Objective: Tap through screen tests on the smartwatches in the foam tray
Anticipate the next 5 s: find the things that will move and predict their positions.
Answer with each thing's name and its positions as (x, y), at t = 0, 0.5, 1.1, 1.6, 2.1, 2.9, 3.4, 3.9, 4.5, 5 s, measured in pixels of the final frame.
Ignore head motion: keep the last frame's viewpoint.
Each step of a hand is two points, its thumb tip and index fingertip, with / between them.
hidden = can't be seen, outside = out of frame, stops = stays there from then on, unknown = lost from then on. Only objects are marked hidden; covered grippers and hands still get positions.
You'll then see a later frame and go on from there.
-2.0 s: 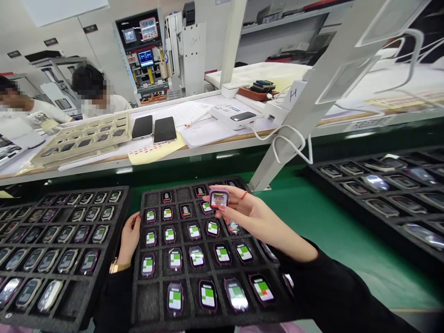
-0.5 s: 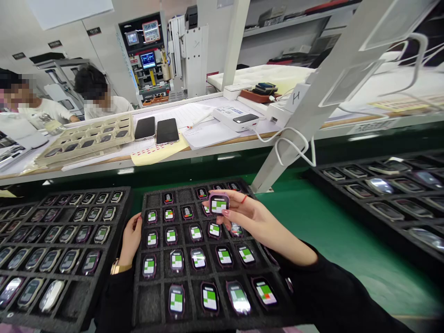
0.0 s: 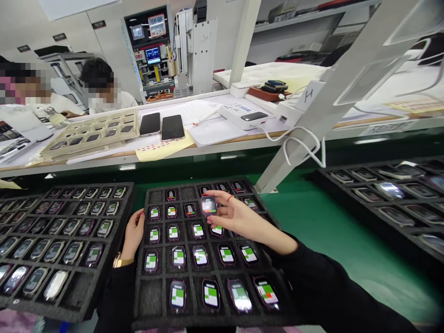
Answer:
purple smartwatch: (209, 204) (183, 217) stops
right hand: (208, 217)/(203, 195) (185, 225)/(179, 209) (203, 227)/(191, 201) (251, 231)/(236, 203) (260, 251)/(241, 228) (255, 238)/(243, 226) (251, 226)/(239, 211) (247, 214)/(235, 195) (243, 201)/(237, 182) (239, 207)/(227, 186)

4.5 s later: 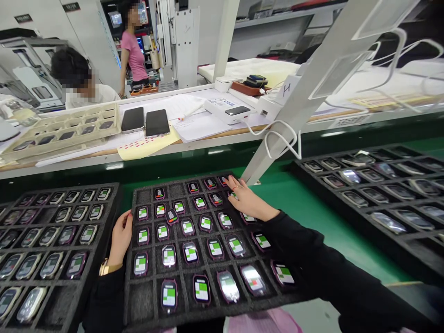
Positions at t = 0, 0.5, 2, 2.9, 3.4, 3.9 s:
right hand: (229, 195)/(223, 177) (226, 201)/(214, 182) (199, 197)/(188, 185) (169, 207)/(160, 197) (189, 231)/(170, 218) (172, 227)/(162, 213)

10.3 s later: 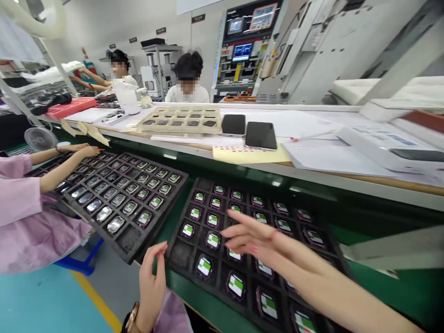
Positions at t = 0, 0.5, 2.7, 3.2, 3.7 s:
black foam tray of silver and purple smartwatches: (125, 191) (119, 197) (248, 237) (228, 225) (145, 198)
left hand: (160, 252)/(165, 245) (95, 250)/(97, 242) (158, 227)/(160, 224) (139, 226)/(146, 228) (91, 235)/(92, 229)
right hand: (229, 235)/(213, 216) (158, 208)/(157, 212) unknown

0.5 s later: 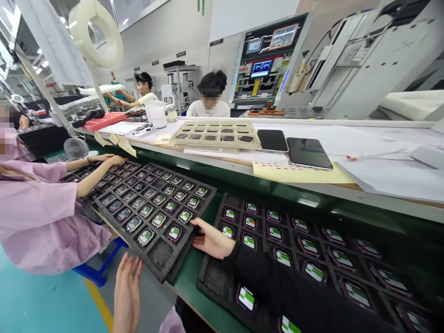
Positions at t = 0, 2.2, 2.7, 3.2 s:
black foam tray of silver and purple smartwatches: (149, 205) (296, 267) (271, 249) (173, 209)
left hand: (127, 260)/(127, 251) (193, 243)/(194, 240) (172, 239)/(177, 242) (122, 243)/(121, 236)

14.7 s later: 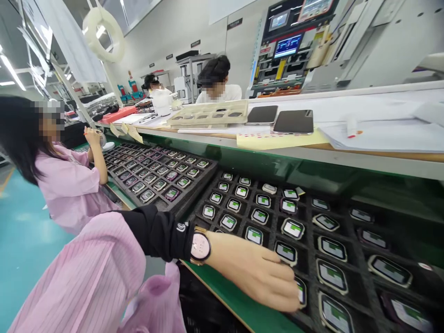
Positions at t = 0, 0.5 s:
left hand: (286, 296)/(278, 296) (208, 234)/(210, 216)

